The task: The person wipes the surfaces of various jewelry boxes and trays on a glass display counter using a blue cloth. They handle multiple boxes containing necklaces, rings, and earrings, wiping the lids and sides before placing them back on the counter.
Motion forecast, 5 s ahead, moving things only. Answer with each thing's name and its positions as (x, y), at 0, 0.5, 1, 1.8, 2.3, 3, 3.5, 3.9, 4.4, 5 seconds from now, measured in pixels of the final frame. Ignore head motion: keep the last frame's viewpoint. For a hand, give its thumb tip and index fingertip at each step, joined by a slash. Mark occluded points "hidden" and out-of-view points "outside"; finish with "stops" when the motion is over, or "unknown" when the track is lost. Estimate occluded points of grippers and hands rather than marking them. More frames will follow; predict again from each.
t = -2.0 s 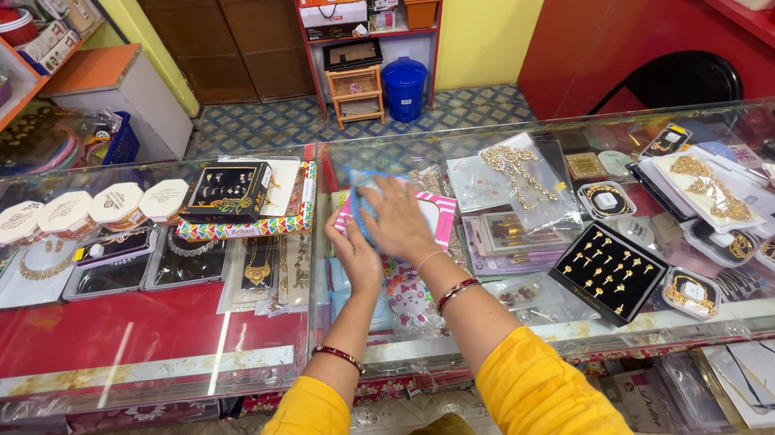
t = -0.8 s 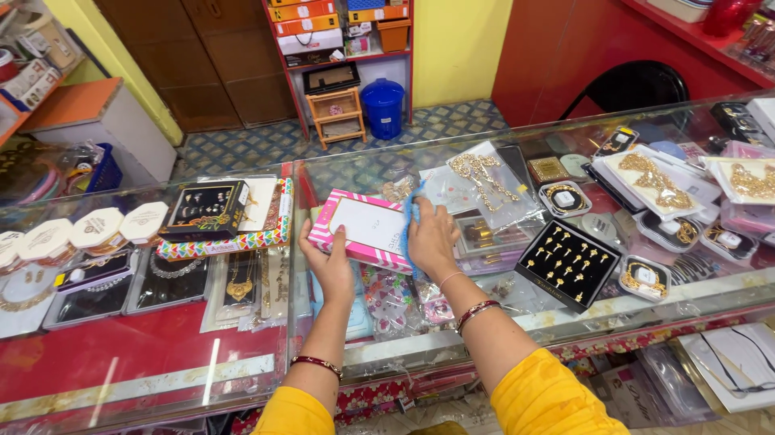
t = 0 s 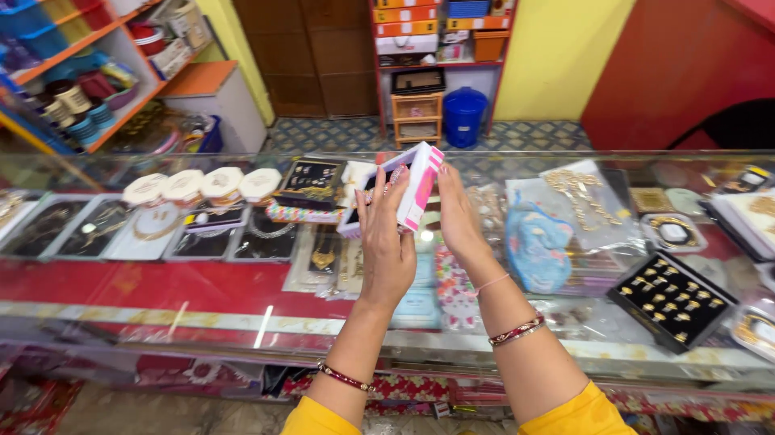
pink and white striped jewelry box: (394, 190) (216, 241) (184, 249) stops
blue cloth: (539, 247) (539, 247) (539, 247) (539, 247) (541, 252) (697, 255) (681, 239) (568, 216) (450, 207) (465, 205)
black tray of gold rings: (672, 300) (672, 300) (672, 300) (672, 300) (672, 300) (672, 300) (651, 282) (483, 215) (484, 214) (463, 222)
left hand: (406, 225)/(407, 178) (235, 274)/(247, 239) (204, 282)/(207, 231) (265, 210)/(255, 177) (483, 238)/(508, 206) (616, 258)/(611, 239) (617, 253)/(615, 235) (457, 211)/(416, 197) (439, 218)/(429, 207) (439, 211)/(434, 205)
right hand: (444, 174)/(432, 168) (256, 231)/(266, 215) (227, 251)/(225, 241) (256, 216)/(254, 187) (503, 239)/(511, 208) (715, 261)/(755, 267) (722, 252)/(751, 255) (591, 215)/(597, 204) (473, 220)/(463, 194) (486, 214)/(478, 193)

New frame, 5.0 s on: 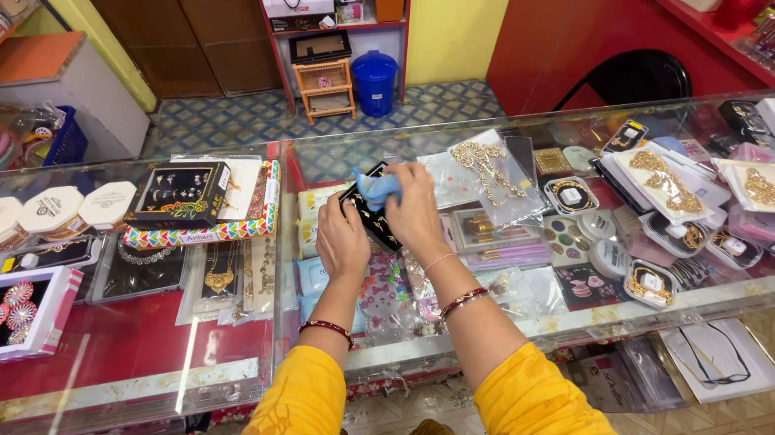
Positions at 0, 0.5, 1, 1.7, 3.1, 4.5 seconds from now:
blue cloth: (377, 188) (380, 184) (385, 185) (394, 230) (423, 161) (407, 158)
black tray of gold rings: (373, 213) (375, 213) (376, 209) (364, 200) (367, 202) (383, 204)
left hand: (347, 202)/(342, 194) (357, 202)/(345, 190) (354, 204)/(342, 192) (334, 204)/(322, 194) (338, 204)/(326, 192) (375, 200)/(363, 167)
right hand: (398, 198)/(386, 176) (405, 194)/(389, 178) (404, 200)/(382, 188) (418, 231)/(389, 214) (437, 194)/(427, 154) (403, 203)/(385, 170)

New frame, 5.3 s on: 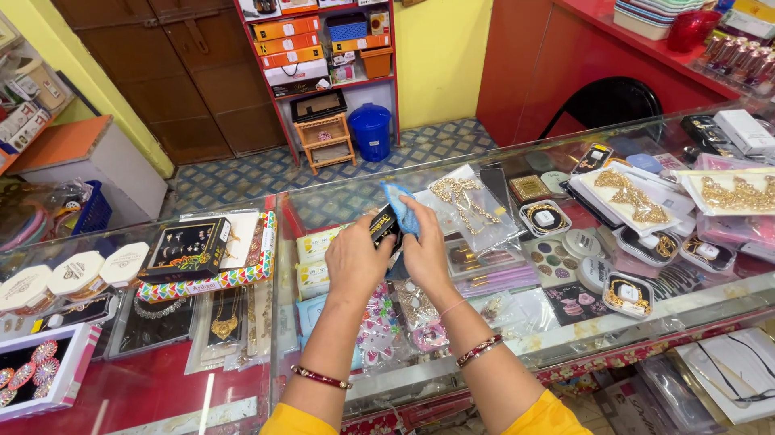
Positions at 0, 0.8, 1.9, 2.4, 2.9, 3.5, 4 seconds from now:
blue cloth: (402, 209) (370, 211) (365, 201) (376, 208) (376, 212) (396, 238) (394, 236)
black tray of gold rings: (384, 230) (359, 251) (333, 248) (340, 249) (350, 248) (372, 238) (372, 238)
left hand: (392, 239)/(374, 214) (362, 235)/(349, 224) (330, 244)/(301, 192) (337, 247)/(308, 193) (340, 244)/(332, 201) (383, 234)/(362, 234) (379, 227)/(358, 229)
right hand: (413, 239)/(402, 199) (388, 238)/(366, 213) (360, 233)/(344, 209) (370, 240)/(352, 212) (389, 247)/(375, 213) (399, 251)/(386, 240) (397, 255)/(385, 240)

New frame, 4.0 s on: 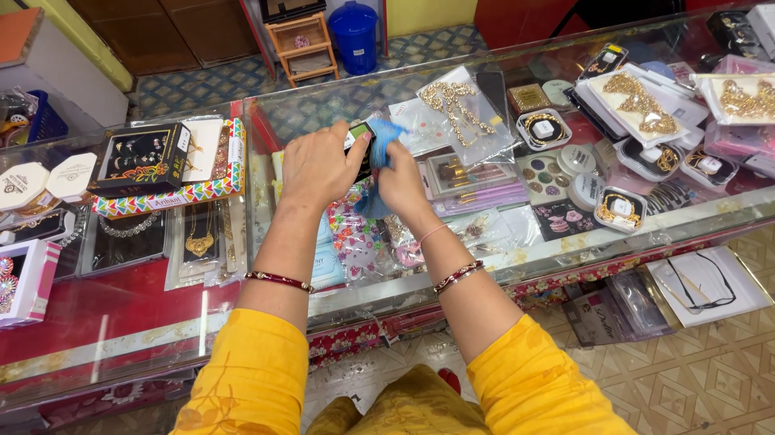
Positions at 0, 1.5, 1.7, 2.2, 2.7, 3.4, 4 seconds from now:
blue cloth: (381, 151) (376, 171) (372, 185) (367, 207) (391, 190) (381, 205) (341, 196)
black tray of gold rings: (357, 150) (332, 166) (319, 169) (334, 157) (357, 173) (350, 172) (275, 164)
left hand: (365, 136)/(342, 140) (290, 118)/(299, 144) (265, 140)/(287, 153) (286, 147)/(272, 141) (308, 170)/(311, 155) (300, 171)/(309, 182) (234, 185)/(229, 170)
right hand: (384, 173)/(372, 156) (377, 172)/(362, 144) (370, 184)/(358, 181) (384, 146)/(358, 156) (410, 147)/(374, 150) (401, 154)/(370, 160) (351, 156)/(341, 150)

